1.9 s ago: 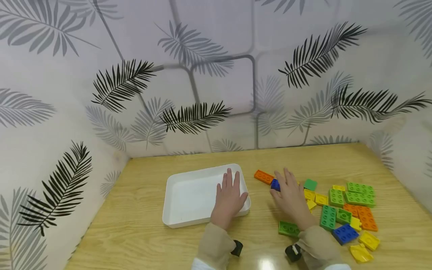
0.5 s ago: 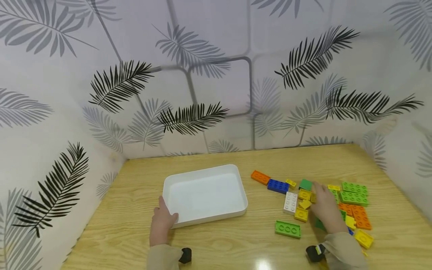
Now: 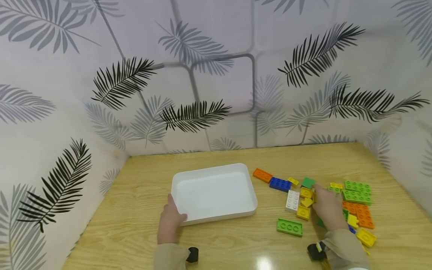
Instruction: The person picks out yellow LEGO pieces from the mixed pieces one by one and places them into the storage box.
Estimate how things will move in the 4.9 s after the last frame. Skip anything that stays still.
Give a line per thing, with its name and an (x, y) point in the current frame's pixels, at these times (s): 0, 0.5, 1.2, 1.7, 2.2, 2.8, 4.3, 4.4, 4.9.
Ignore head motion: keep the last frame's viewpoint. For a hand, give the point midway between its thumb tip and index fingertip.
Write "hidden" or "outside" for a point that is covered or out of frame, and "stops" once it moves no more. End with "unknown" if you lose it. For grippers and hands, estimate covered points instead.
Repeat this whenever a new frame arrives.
white rectangular storage box: (214, 194) (227, 197) stops
yellow square LEGO brick: (315, 197) (312, 196) (274, 188) (255, 200) (251, 205) stops
left hand: (181, 200) (192, 200) stops
right hand: (307, 191) (304, 192) (268, 182) (250, 194) (246, 198) (245, 199) (296, 202) (297, 204) (294, 207)

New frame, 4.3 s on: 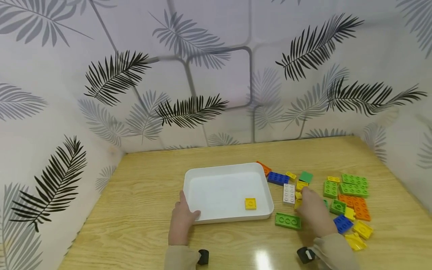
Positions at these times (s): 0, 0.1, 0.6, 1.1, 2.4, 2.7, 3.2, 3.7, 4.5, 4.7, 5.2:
yellow square LEGO brick: (298, 205) (299, 205) (297, 203) (297, 202) (256, 195) (247, 200) (236, 204) (233, 207) stops
right hand: (294, 196) (295, 198) (292, 201) (292, 199) (252, 192) (244, 197) (234, 202) (231, 203) (251, 183) (256, 182) (272, 180)

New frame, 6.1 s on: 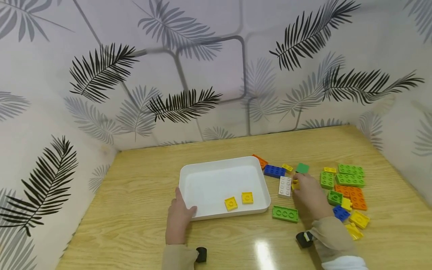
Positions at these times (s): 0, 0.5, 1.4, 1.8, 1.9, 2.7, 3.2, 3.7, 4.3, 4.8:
small yellow LEGO brick: (295, 185) (294, 186) (293, 190) (295, 188) (295, 186) (264, 179) (247, 183) (236, 186) stops
right hand: (289, 180) (288, 182) (287, 188) (290, 187) (289, 184) (260, 177) (244, 181) (234, 184) (233, 186) (237, 183)

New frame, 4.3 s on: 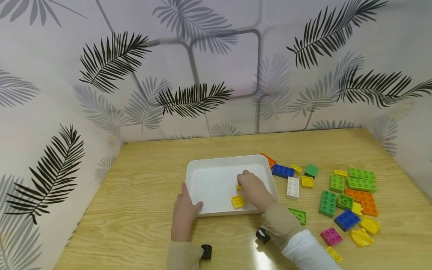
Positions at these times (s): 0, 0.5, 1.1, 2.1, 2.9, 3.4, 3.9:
yellow square LEGO brick: (307, 182) (307, 182) (307, 182) (306, 179) (305, 177) (286, 171) (271, 172)
right hand: (240, 184) (244, 181) (264, 170) (298, 175) (297, 174) (281, 170) (267, 170)

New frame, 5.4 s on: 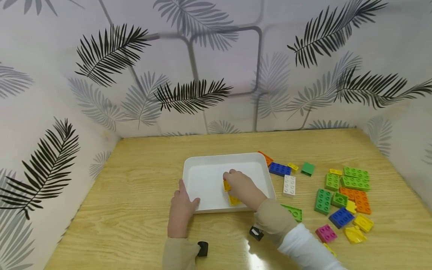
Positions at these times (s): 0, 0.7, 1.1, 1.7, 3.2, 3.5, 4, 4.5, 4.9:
yellow square LEGO brick: (227, 184) (218, 196) stops
right hand: (227, 183) (219, 192) (218, 195) (225, 189) (257, 172) (261, 171) (269, 167) (284, 166) (288, 164)

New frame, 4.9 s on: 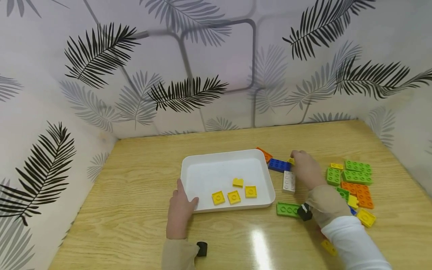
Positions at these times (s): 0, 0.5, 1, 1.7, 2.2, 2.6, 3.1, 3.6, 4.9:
small yellow LEGO brick: (292, 161) (292, 162) (291, 161) (290, 158) (278, 157) (267, 156) (255, 162) (248, 170) (247, 177)
right hand: (287, 161) (288, 162) (288, 161) (288, 158) (277, 156) (265, 155) (254, 161) (248, 168) (250, 173)

